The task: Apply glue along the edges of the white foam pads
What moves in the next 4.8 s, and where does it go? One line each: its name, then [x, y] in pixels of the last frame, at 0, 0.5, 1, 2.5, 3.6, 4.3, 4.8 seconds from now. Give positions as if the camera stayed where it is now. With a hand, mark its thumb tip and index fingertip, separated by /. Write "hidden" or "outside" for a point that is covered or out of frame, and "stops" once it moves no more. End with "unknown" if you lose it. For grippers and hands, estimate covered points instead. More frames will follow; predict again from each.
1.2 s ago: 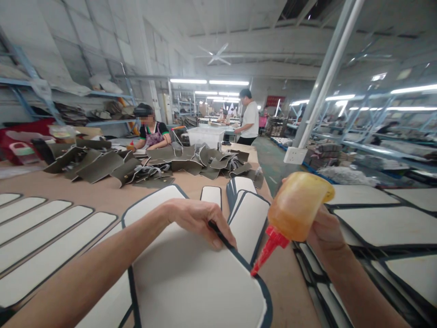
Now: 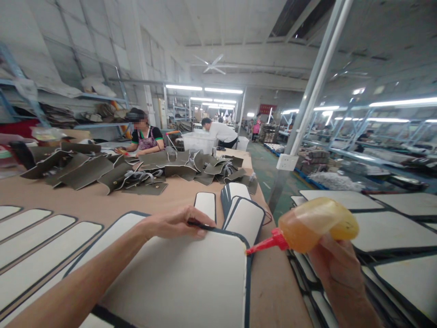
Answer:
yellow glue bottle with red nozzle: [311, 226] [318, 237] [323, 243] [283, 237] [268, 258] [305, 274] [318, 281]
white foam pad with dark border: hidden [186, 283] [186, 284] [183, 271] [179, 270] [196, 258] [194, 246]
right hand: [319, 228]/[320, 214] [327, 239]/[329, 223] [330, 243]/[329, 226] [286, 239]/[291, 228] [269, 262]/[279, 233] [311, 280]/[307, 246] [322, 287]/[322, 261]

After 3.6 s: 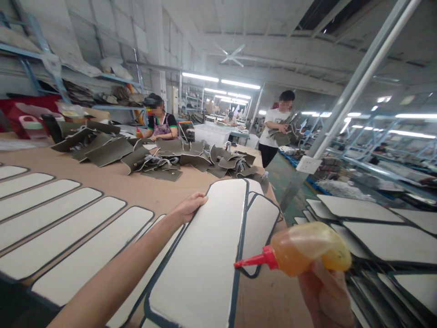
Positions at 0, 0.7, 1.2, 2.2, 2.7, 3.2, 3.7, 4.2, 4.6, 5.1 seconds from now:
yellow glue bottle with red nozzle: [307, 250] [345, 269] [357, 276] [265, 252] [277, 250] [283, 268] [332, 219] [337, 232] [347, 247] [357, 258]
white foam pad with dark border: [207, 251] [225, 243] [220, 232] [238, 227] [249, 223] [224, 232] [202, 267] [202, 271] stops
left hand: [213, 199]/[207, 198] [225, 195]/[216, 195] [209, 195]/[202, 197] unknown
right hand: [313, 253]/[316, 230] [355, 274]/[344, 245] [365, 282]/[360, 260] [281, 254]/[270, 246] [290, 251]/[276, 244] [300, 265]/[287, 259] [341, 220]/[338, 210] [347, 234]/[340, 218] [359, 250]/[351, 222] [372, 263]/[359, 227]

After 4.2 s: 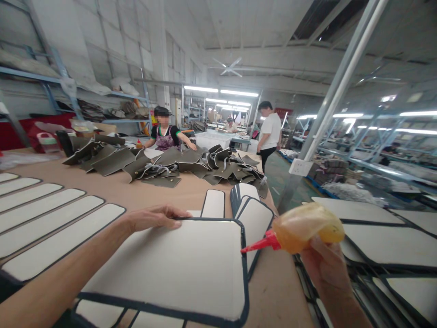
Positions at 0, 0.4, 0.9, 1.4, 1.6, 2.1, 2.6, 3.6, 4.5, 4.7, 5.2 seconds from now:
yellow glue bottle with red nozzle: [304, 229] [313, 242] [321, 253] [329, 259] [329, 260] [324, 261] [317, 258] [309, 265] [301, 281] [304, 283] [300, 292]
white foam pad with dark border: [176, 267] [178, 265] [178, 266] [175, 264] [177, 262] [189, 259] [197, 257] [211, 263] [212, 262] [213, 263] [203, 246]
left hand: [183, 226]/[195, 225] [183, 227]/[195, 225] [181, 230]/[194, 224] [180, 231]/[191, 222] [182, 230]/[193, 222] [189, 232]/[196, 223] [193, 234]/[197, 224] [204, 234]/[203, 224] [206, 228]/[203, 220] [207, 227]/[203, 219] unknown
right hand: [310, 229]/[309, 216] [320, 244]/[319, 219] [329, 256]/[327, 224] [334, 263]/[340, 239] [335, 266]/[341, 250] [327, 261]/[333, 257] [320, 259]/[327, 255] [313, 267]/[316, 254] [306, 285]/[307, 278] [308, 288]/[307, 276] [305, 298]/[305, 291]

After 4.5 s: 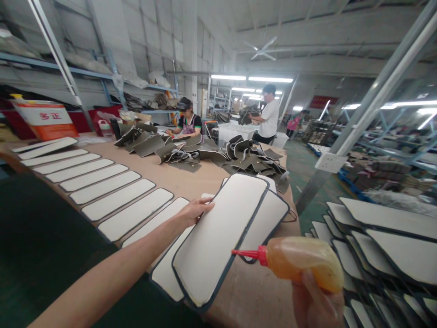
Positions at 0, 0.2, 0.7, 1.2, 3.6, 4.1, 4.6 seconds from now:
yellow glue bottle with red nozzle: [301, 261] [303, 264] [298, 270] [301, 271] hidden hidden hidden
white foam pad with dark border: [221, 235] [221, 236] [215, 222] [209, 210] [184, 180] stops
white foam pad with dark border: [266, 221] [266, 221] [266, 221] [266, 221] [266, 221] [266, 221] [256, 221]
right hand: [304, 265]/[308, 262] [306, 268]/[309, 260] [301, 274]/[303, 271] [310, 274]/[303, 259] unknown

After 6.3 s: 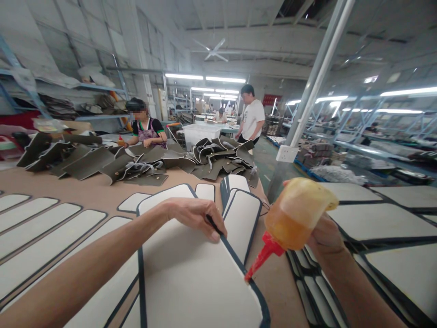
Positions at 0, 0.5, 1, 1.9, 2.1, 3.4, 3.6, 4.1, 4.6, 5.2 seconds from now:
yellow glue bottle with red nozzle: [296, 215] [318, 226] [332, 226] [320, 242] [322, 247] [328, 249] [325, 242] [310, 239] [321, 246] [356, 262]
white foam pad with dark border: [193, 273] [199, 271] [196, 271] [175, 277] [174, 278] [192, 260] [198, 260] [200, 256] [210, 254] [225, 262]
left hand: [224, 244]/[230, 248] [224, 239]/[226, 243] [216, 225]/[211, 231] [198, 227]/[194, 234] [194, 230]/[193, 234] [191, 226]/[187, 231] [191, 227]/[188, 233] [194, 224]/[190, 230] [207, 217]/[202, 223] [227, 214]/[219, 218]
right hand: [297, 211]/[291, 186] [323, 222]/[314, 197] [338, 227]/[338, 209] [326, 245]/[327, 222] [325, 249]/[330, 228] [329, 250]/[344, 236] [326, 242]/[339, 232] [316, 241]/[322, 231] [329, 247]/[330, 235] [365, 266]/[361, 246]

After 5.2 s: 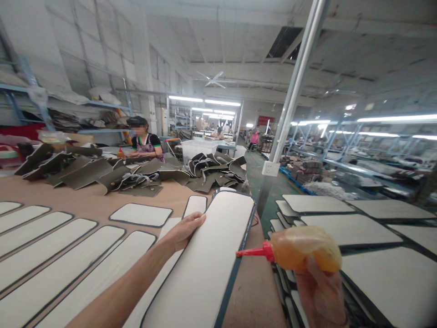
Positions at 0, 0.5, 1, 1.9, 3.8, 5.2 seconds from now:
yellow glue bottle with red nozzle: [302, 249] [299, 265] [279, 295] [296, 317] [263, 295] [238, 281]
white foam pad with dark border: [206, 260] [197, 260] [183, 263] [196, 252] hidden [205, 241]
left hand: [209, 215]/[203, 220] [204, 211]/[199, 215] [197, 210]/[193, 213] [204, 207]/[201, 209] unknown
right hand: [306, 250]/[308, 237] [303, 269]/[303, 252] [286, 302]/[287, 283] [302, 327]/[308, 283] [266, 304]/[289, 288] [253, 282]/[243, 265]

